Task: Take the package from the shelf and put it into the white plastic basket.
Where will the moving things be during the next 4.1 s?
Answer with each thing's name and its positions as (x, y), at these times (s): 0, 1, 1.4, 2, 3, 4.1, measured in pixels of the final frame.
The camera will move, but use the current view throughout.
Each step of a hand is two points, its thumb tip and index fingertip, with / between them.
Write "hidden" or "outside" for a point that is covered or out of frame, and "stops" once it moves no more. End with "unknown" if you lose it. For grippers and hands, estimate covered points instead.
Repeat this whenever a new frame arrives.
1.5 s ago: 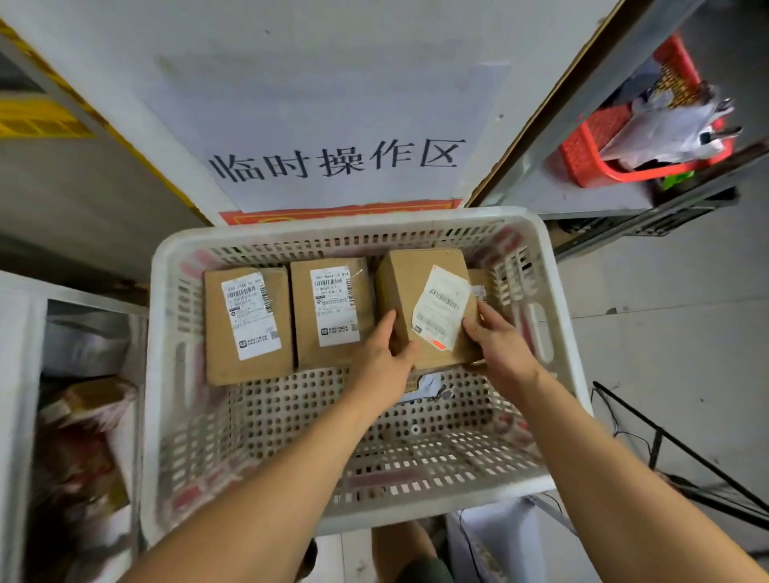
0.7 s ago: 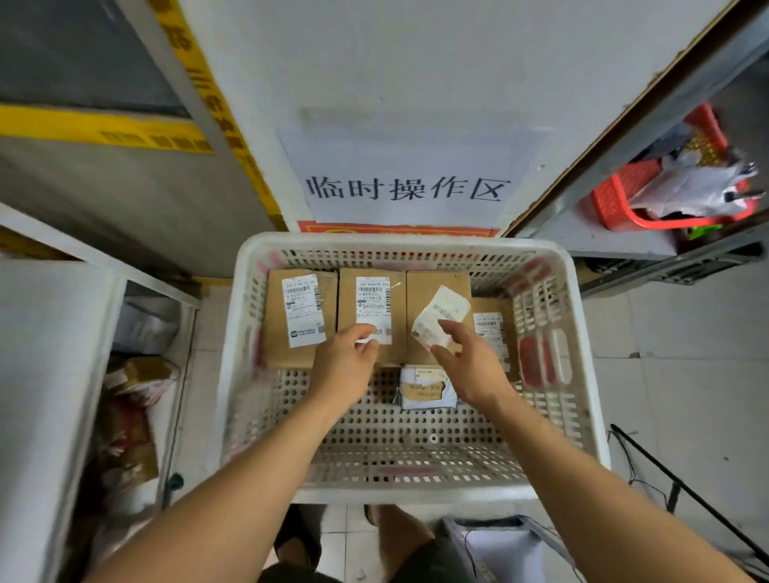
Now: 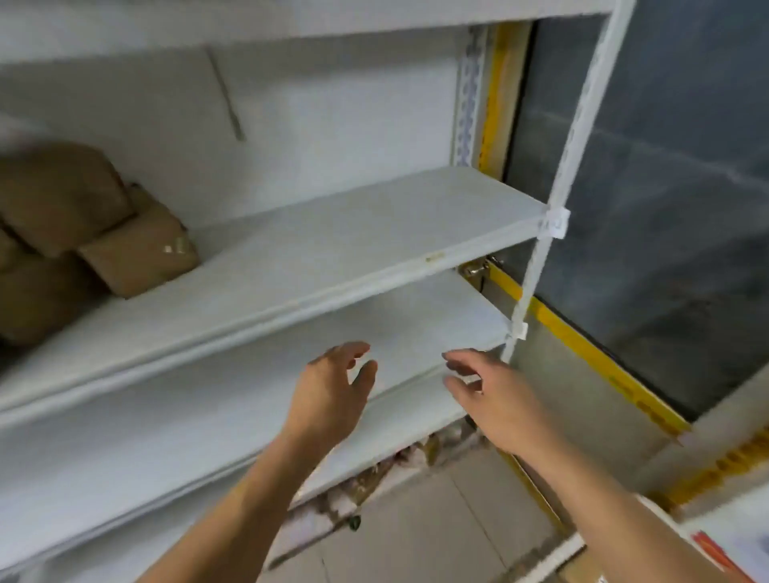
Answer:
cardboard box with small A-1 marking: hidden outside outside outside (640, 437) outside
left hand: (373, 363)/(370, 347) outside outside outside (509, 400)/(559, 335) outside
right hand: (446, 378)/(441, 355) outside outside outside/(19, 199) outside/(665, 407) outside

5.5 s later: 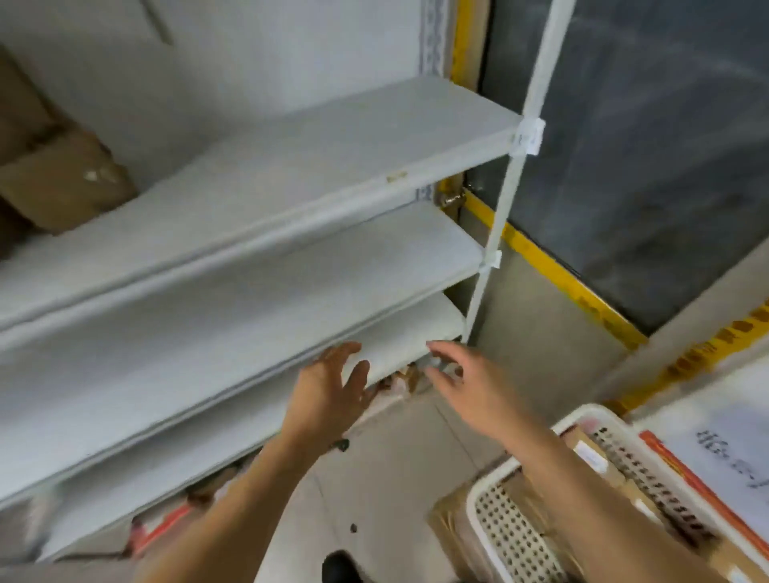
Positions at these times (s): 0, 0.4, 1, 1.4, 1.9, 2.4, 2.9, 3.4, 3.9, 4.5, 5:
cardboard box with A-1 label: outside outside outside outside hidden outside outside (64, 211) (408, 291) (626, 483) (605, 462)
left hand: (365, 363)/(361, 347) (67, 340)/(53, 318) outside unknown
right hand: (428, 365)/(427, 342) (148, 305)/(142, 275) outside outside unknown

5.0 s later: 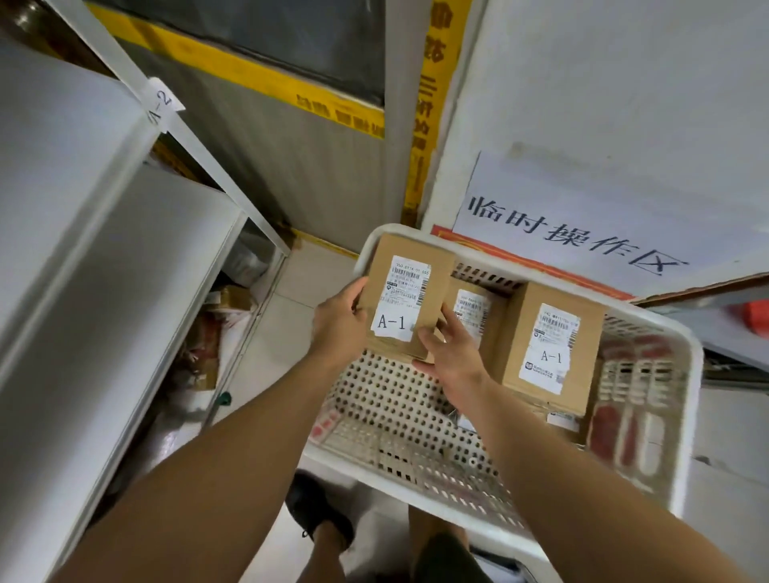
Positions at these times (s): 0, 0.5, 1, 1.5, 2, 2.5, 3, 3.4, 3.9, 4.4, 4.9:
left hand: (359, 309)/(366, 275) (303, 317)/(300, 298) outside unknown
right hand: (418, 332)/(435, 298) (391, 324)/(398, 298) outside unknown

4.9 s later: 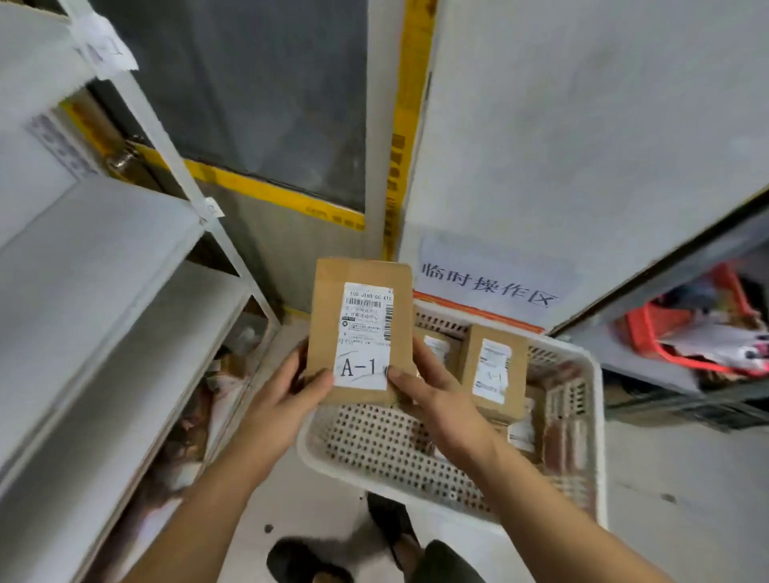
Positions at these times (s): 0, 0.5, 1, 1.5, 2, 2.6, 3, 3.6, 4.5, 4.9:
cardboard box with wrinkled A-1 label: (361, 332) (453, 348) (448, 347) (445, 354) (435, 346) stops
left hand: (335, 374)/(319, 334) (442, 360)/(422, 336) (431, 362)/(413, 342) (418, 374)/(414, 340) (413, 358)/(404, 333) outside unknown
right hand: (389, 371)/(402, 327) (472, 376)/(466, 359) (467, 368)/(468, 353) (461, 381)/(478, 348) (447, 370)/(457, 343) (105, 383)/(81, 358) unknown

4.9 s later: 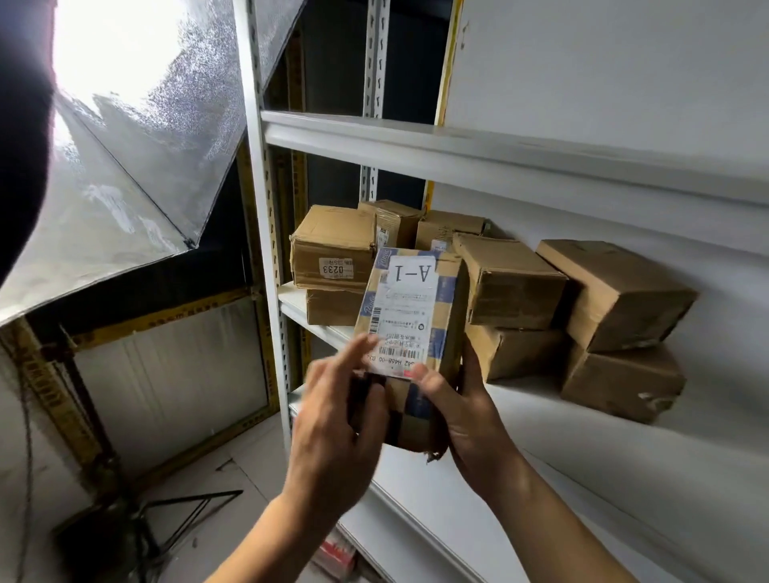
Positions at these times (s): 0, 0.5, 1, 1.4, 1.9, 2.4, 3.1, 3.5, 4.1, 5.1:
blue checkered cardboard box: (411, 343) (522, 445) outside hidden hidden hidden hidden hidden hidden hidden
left hand: (378, 387)/(366, 332) (492, 446)/(485, 390) outside unknown
right hand: (410, 369)/(433, 322) (560, 468)/(561, 425) outside unknown

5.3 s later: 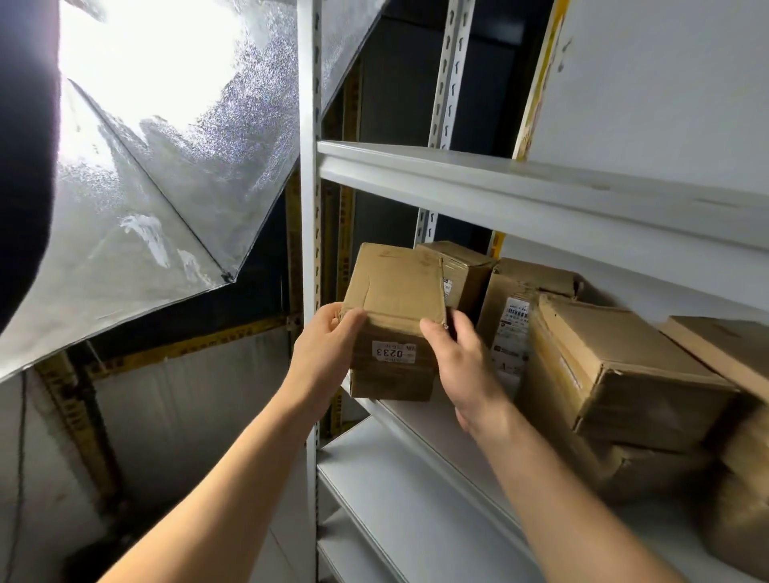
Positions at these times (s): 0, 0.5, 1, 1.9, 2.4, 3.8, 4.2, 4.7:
worn cardboard box with A-2 label: (393, 305) (443, 450) outside hidden hidden hidden hidden hidden
left hand: (366, 308)/(365, 312) (385, 522)/(332, 402) (423, 508)/(413, 443) unknown
right hand: (425, 315)/(428, 297) (497, 465)/(472, 422) outside/(541, 556) unknown

